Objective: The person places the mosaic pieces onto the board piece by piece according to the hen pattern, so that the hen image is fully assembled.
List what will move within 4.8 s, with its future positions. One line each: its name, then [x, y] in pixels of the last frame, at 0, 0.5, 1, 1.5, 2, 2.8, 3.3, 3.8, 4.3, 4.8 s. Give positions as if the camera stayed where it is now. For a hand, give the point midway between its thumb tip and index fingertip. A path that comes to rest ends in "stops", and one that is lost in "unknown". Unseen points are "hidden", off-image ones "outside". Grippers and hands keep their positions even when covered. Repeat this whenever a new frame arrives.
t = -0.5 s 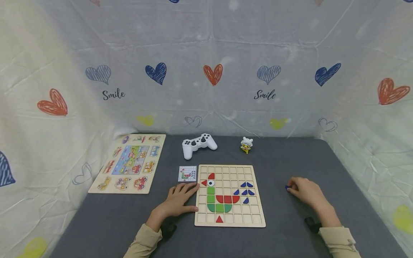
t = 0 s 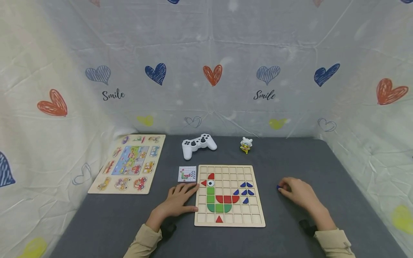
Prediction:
blue half-circle mosaic piece: [279, 187] [270, 190] [259, 195] [254, 198] stops
right hand: [278, 189] [269, 192] [258, 198] [252, 201] [252, 201] [265, 199] [283, 199] [299, 202] [301, 199] [294, 193]

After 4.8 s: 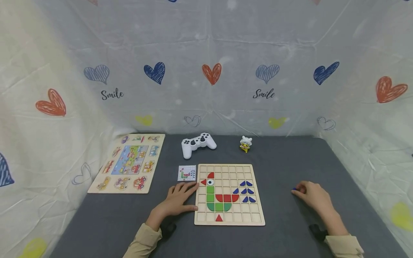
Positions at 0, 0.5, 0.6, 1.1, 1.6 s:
blue half-circle mosaic piece: [295, 189] [288, 190] [286, 190] [272, 194] [262, 199]
right hand: [294, 192] [286, 192] [284, 193] [271, 195] [259, 201]

